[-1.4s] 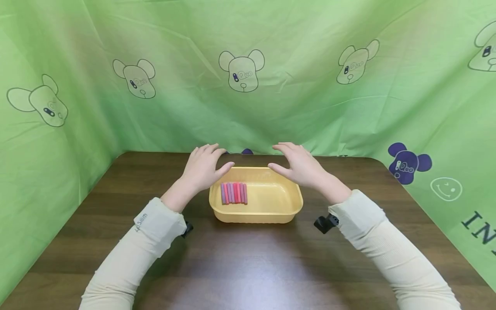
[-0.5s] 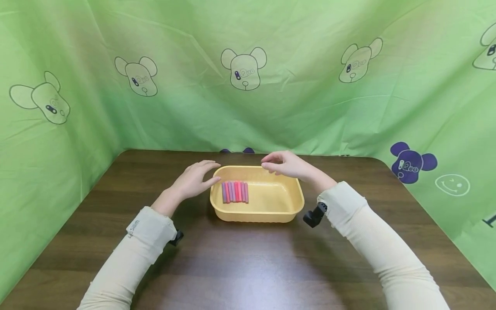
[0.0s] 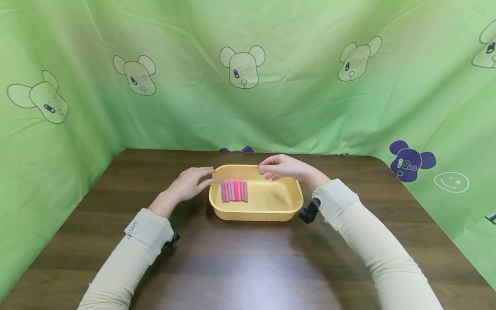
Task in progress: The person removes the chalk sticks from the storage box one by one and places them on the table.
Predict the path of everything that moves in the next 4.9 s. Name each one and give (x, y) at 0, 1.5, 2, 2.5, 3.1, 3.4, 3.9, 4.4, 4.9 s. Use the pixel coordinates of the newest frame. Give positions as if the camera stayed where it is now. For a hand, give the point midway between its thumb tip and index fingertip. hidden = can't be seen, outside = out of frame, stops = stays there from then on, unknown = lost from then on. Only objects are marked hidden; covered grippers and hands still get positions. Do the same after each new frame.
right hand: (273, 168) (262, 178) (262, 184) (262, 190) (261, 190) (260, 190) (260, 191) (260, 190) (263, 184)

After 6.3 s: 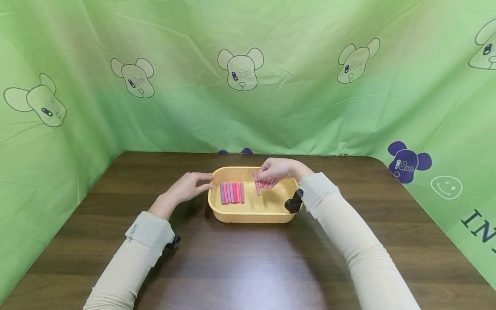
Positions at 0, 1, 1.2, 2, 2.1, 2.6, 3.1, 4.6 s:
dusty pink chalk stick: (257, 183) (277, 185) (281, 185) (304, 184) (305, 184) (310, 192) (308, 196) (306, 199)
right hand: (270, 182) (291, 184) (296, 185) (317, 185) (318, 186) (324, 192) (322, 196) (320, 199)

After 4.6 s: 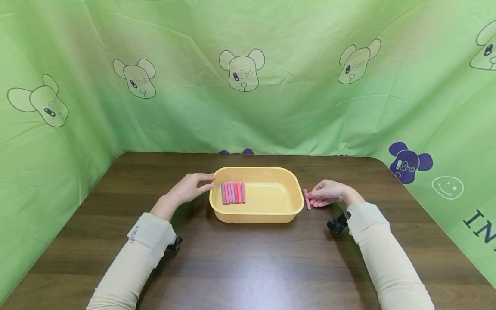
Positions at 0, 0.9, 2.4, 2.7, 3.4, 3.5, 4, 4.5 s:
right hand: (321, 199) (312, 177) (274, 174) (269, 177) (262, 183) (261, 185) (260, 190) (260, 193)

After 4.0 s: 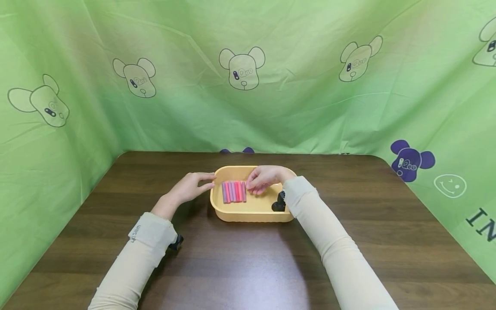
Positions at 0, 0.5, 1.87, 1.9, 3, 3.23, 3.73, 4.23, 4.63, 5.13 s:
light pink chalk stick: (244, 192) (244, 192) (245, 192) (245, 192) (253, 183) (254, 181) (259, 180) (263, 180) (269, 180) (276, 180)
right hand: (261, 189) (261, 192) (258, 192) (258, 192) (266, 183) (268, 182) (272, 180) (277, 180) (282, 180) (289, 181)

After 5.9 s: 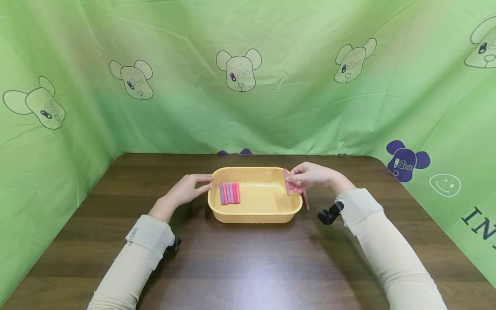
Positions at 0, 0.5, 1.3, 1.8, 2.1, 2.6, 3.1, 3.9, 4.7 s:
light pink chalk stick: (288, 183) (297, 184) (310, 190) (311, 195) stops
right hand: (301, 184) (310, 185) (324, 191) (324, 197) (324, 198) (323, 199) (323, 195) (301, 174) (277, 173)

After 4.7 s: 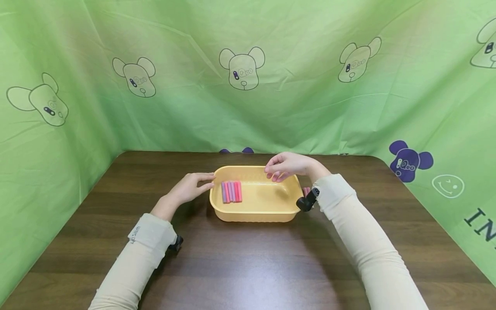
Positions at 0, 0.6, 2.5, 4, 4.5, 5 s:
right hand: (280, 172) (271, 177) (256, 191) (254, 191) (257, 190) (259, 185)

